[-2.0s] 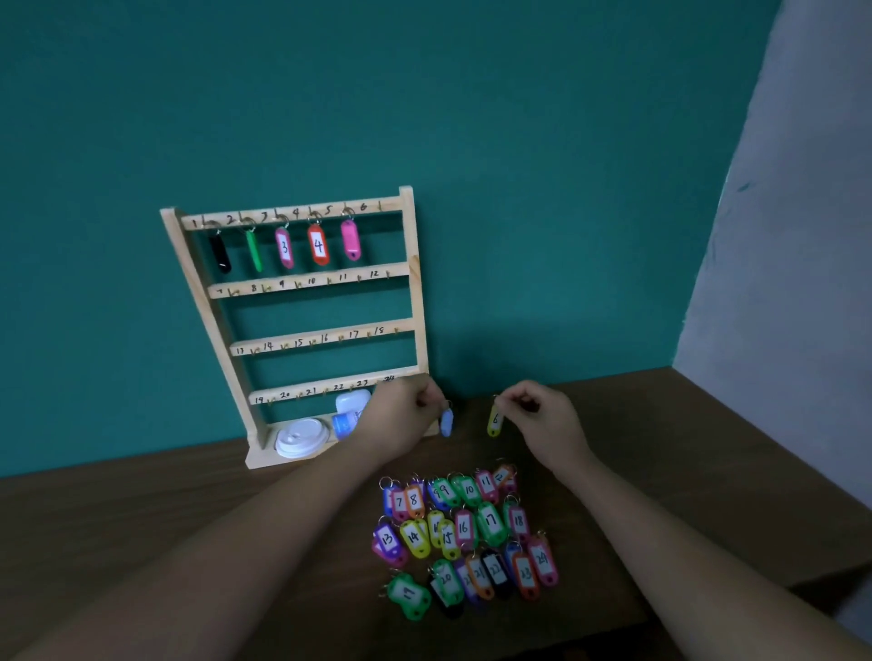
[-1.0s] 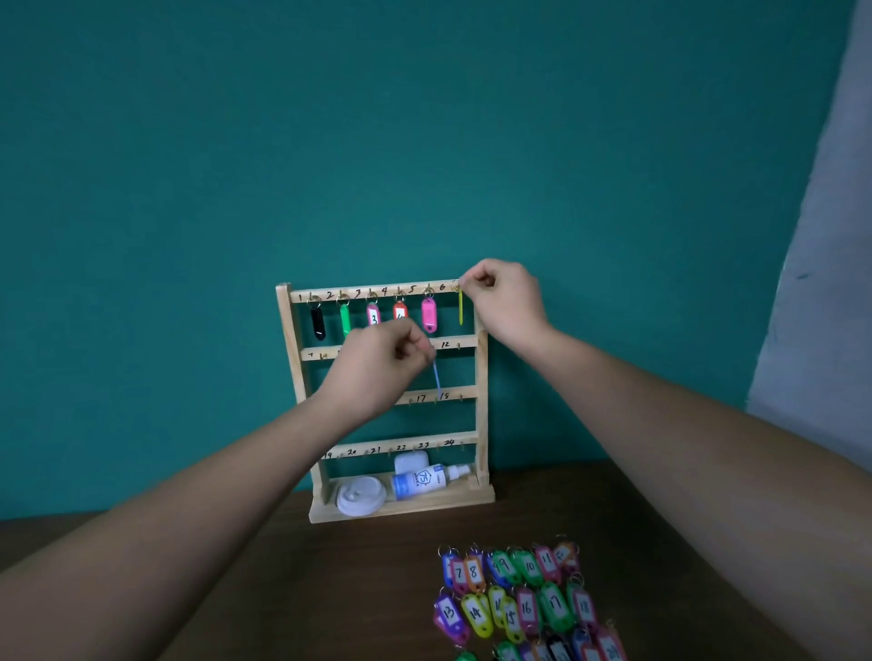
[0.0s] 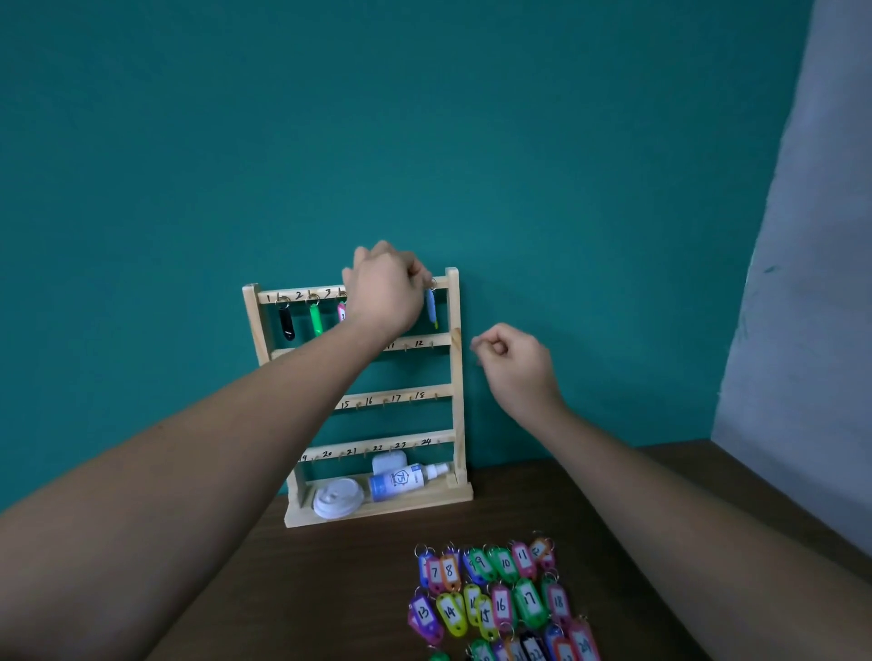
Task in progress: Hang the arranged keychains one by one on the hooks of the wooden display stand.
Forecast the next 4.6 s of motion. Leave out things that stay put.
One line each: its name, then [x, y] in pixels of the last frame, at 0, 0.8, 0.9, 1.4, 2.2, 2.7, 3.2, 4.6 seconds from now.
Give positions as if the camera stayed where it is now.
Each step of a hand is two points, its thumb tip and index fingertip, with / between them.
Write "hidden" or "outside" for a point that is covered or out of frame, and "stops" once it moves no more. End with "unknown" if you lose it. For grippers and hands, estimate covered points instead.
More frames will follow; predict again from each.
pink key tag number 7: [433, 572] [433, 572] [433, 572] [433, 572] [432, 570] [398, 534] [305, 408] [304, 381]
blue key tag number 7: [424, 570] [424, 570] [424, 570] [424, 570] [422, 569] [367, 543] [269, 518] [296, 374]
left hand: [419, 268]/[426, 285] [417, 290]/[417, 293] [417, 320]/[417, 321] [405, 511]/[405, 515] [411, 550]/[410, 548] [348, 534]/[352, 531] [248, 519]/[250, 513] [276, 360]/[280, 365]
right hand: [484, 343]/[477, 356] [486, 423]/[478, 425] [481, 441]/[473, 442] [438, 520]/[440, 522] [430, 541]/[429, 545] [403, 508]/[405, 515] [316, 388]/[312, 397] [362, 454]/[357, 456]

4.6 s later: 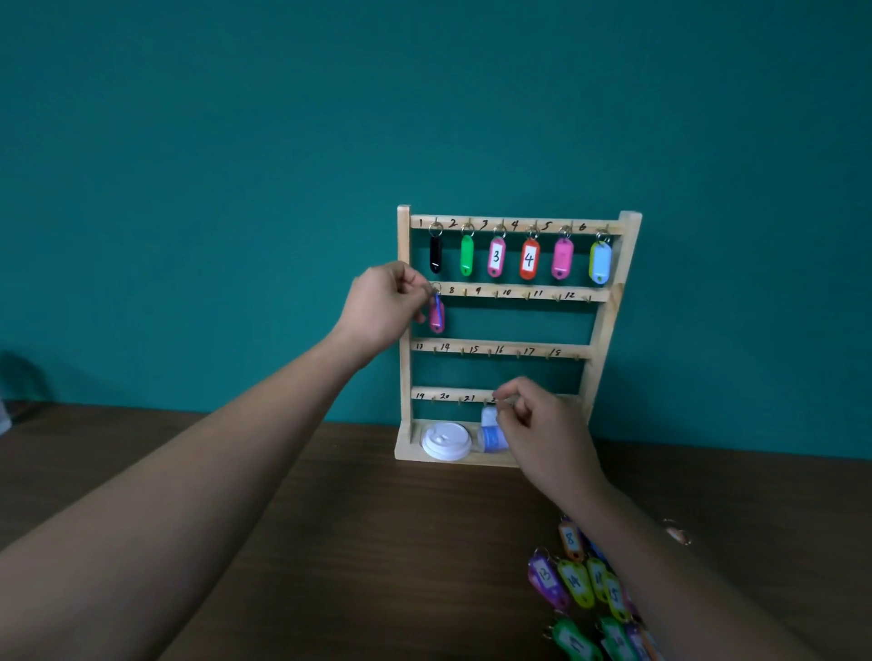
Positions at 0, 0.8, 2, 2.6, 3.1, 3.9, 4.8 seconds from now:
purple key tag: hidden hidden [569, 542] [577, 504] [586, 496] [503, 387] [468, 313]
orange key tag number 8: [571, 538] [571, 538] [571, 538] [561, 551] [535, 518] [494, 465] [457, 317]
left hand: [421, 291]/[424, 297] [488, 428]/[488, 429] [550, 517]/[555, 516] [560, 517]/[558, 518] [583, 546]/[582, 534] [489, 444]/[488, 444] [442, 298]/[450, 303]
right hand: [500, 403]/[495, 405] [572, 483]/[567, 478] [570, 511]/[566, 514] [586, 485]/[586, 491] [596, 481]/[595, 488] [511, 363]/[508, 372] [479, 293]/[475, 305]

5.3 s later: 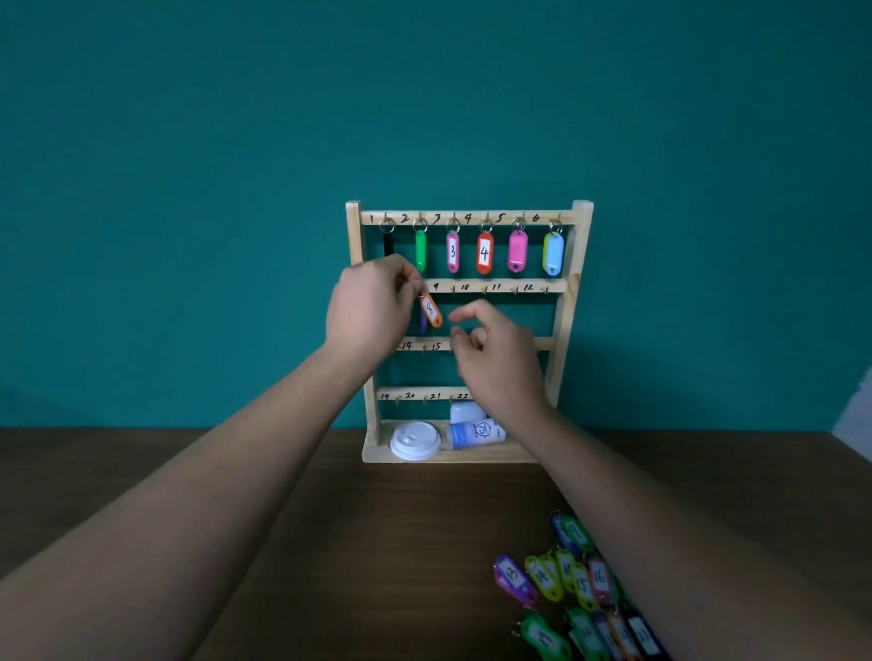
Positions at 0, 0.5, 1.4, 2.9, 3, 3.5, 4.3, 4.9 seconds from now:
green key tag number 9: [575, 533] [575, 533] [575, 533] [586, 534] [585, 533] [582, 532] [469, 364] [461, 318]
blue key tag number 9: [563, 533] [563, 533] [563, 533] [543, 512] [537, 508] [517, 493] [451, 437] [448, 428]
left hand: [413, 281]/[418, 289] [406, 290]/[412, 292] [531, 476]/[537, 473] [526, 491]/[529, 489] [521, 487]/[524, 485] [509, 475]/[513, 474] [445, 418]/[455, 411] [436, 410]/[442, 403]
right hand: [458, 330]/[451, 325] [515, 384]/[504, 378] [562, 510]/[567, 507] [570, 497]/[568, 496] [575, 504]/[570, 493] [568, 510]/[567, 507] [483, 342]/[479, 352] [469, 295]/[463, 305]

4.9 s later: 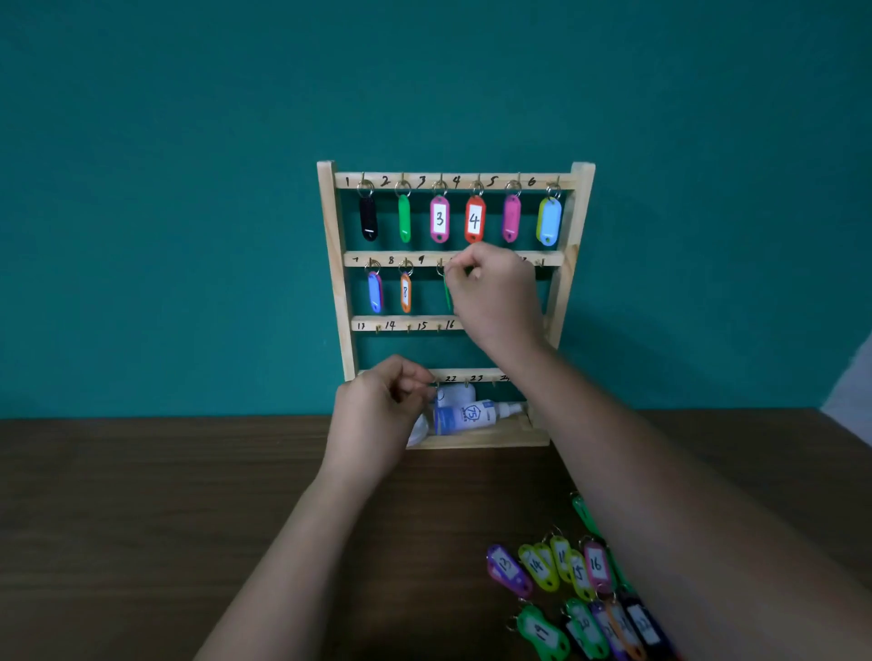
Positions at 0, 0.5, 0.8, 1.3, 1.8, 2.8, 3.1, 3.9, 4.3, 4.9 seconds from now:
blue key tag number 9: [435, 413] [435, 301] [436, 292] stops
green key tag number 10: [585, 514] [585, 514] [585, 514] [585, 514] [585, 514] [588, 518] [583, 500] [478, 298] [478, 286] [481, 294]
green key tag number 10: hidden hidden hidden [586, 517] [586, 517] [586, 515] [579, 495] [448, 400] [449, 406] [476, 315]
left hand: [421, 394]/[429, 386] [426, 272]/[422, 271] [426, 259]/[425, 252] [433, 300]/[432, 276] [496, 411]/[499, 389] [569, 493]/[577, 492] [557, 470]/[566, 468] [442, 380]/[443, 383] [438, 379]/[442, 383] [468, 279]/[470, 282]
right hand: [457, 267]/[450, 279] [491, 333]/[485, 331] [523, 398]/[518, 394] [594, 434]/[586, 434] [594, 488]/[585, 482] [589, 489]/[583, 490] [583, 475]/[579, 479] [490, 272]/[484, 277] [491, 255]/[480, 268] [524, 346]/[518, 324]

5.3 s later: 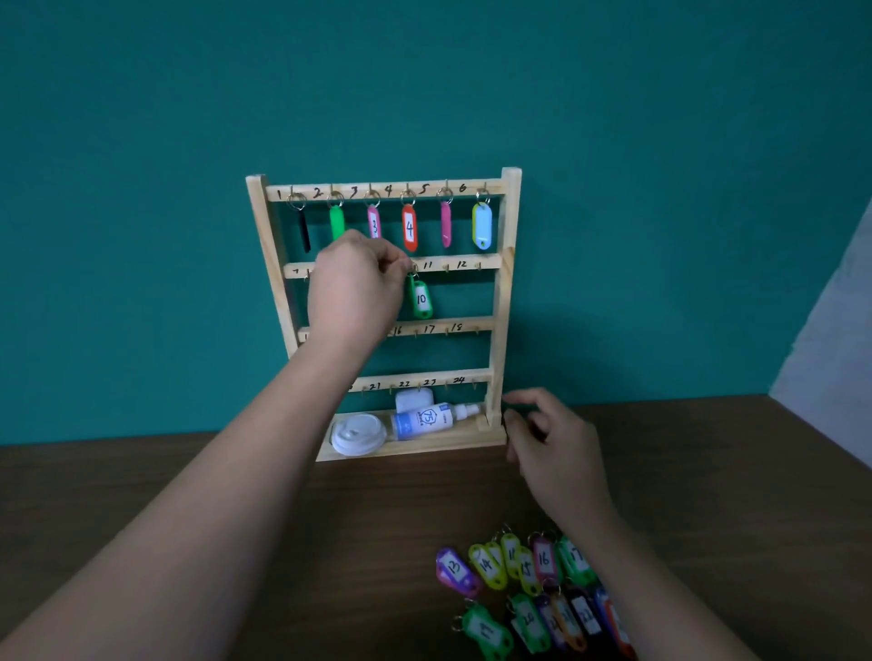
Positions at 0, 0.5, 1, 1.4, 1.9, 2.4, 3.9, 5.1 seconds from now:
pink key tag number 11: [566, 511] [566, 511] [566, 511] [568, 515] [567, 502] [508, 437] hidden hidden
orange key tag number 11: hidden hidden hidden hidden [552, 502] [487, 444] [451, 300] [446, 298]
left hand: [402, 256]/[402, 265] [428, 325]/[432, 312] [535, 467]/[539, 460] [548, 488]/[546, 483] [544, 477]/[545, 483] [468, 421]/[473, 423] [436, 265]/[438, 279] [525, 415]/[524, 405]
right hand: [511, 414]/[504, 404] [571, 448]/[562, 441] [567, 488]/[565, 479] [564, 489]/[563, 484] [561, 472]/[557, 478] [516, 415]/[508, 418] [539, 390]/[533, 386] [597, 482]/[591, 469]

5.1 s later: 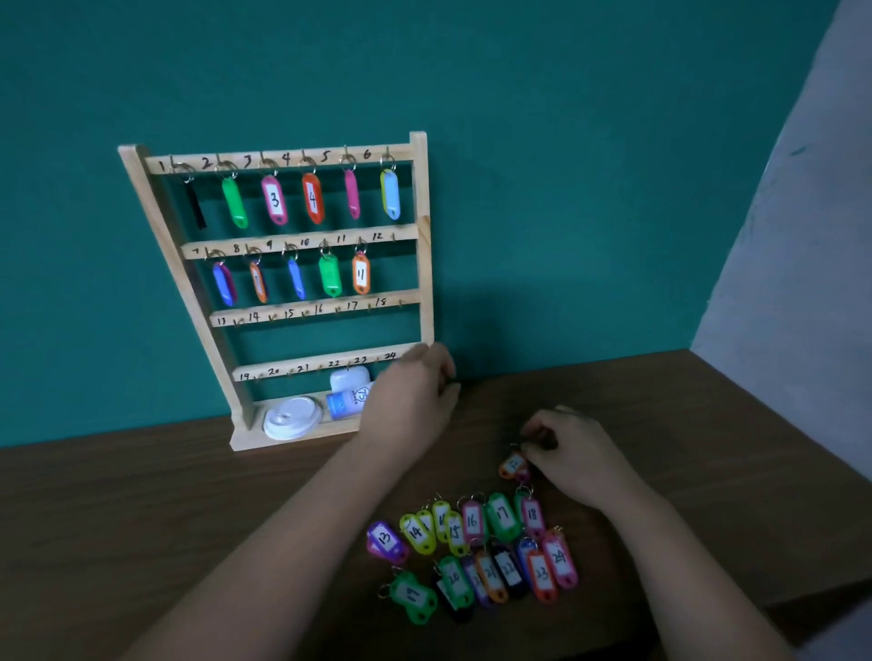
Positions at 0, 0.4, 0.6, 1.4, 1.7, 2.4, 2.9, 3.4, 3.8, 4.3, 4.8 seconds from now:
orange key tag number 12: [512, 466] [532, 462] [531, 469] [478, 421] [425, 355] [398, 270] stops
pink key tag number 12: [523, 473] [518, 467] [516, 468] [432, 430] [394, 418] [378, 406] [388, 304] [393, 269] [395, 259] [394, 269] [394, 269]
left hand: [451, 385]/[449, 375] [508, 444]/[509, 427] [511, 444]/[516, 433] [422, 409]/[423, 403] [384, 397]/[376, 391] [361, 386]/[360, 381] [370, 277]/[375, 270] [372, 238]/[384, 230] [369, 233]/[380, 219] [365, 350]/[362, 348] [359, 496]/[355, 487]
right hand: [524, 444]/[520, 432] [527, 455]/[533, 451] [532, 454]/[532, 452] [484, 416]/[480, 415] [432, 333]/[428, 338] [410, 247]/[405, 255] [436, 354]/[431, 356] [451, 398]/[443, 400] [456, 401]/[448, 403] [421, 442]/[415, 438] [379, 531]/[370, 508]

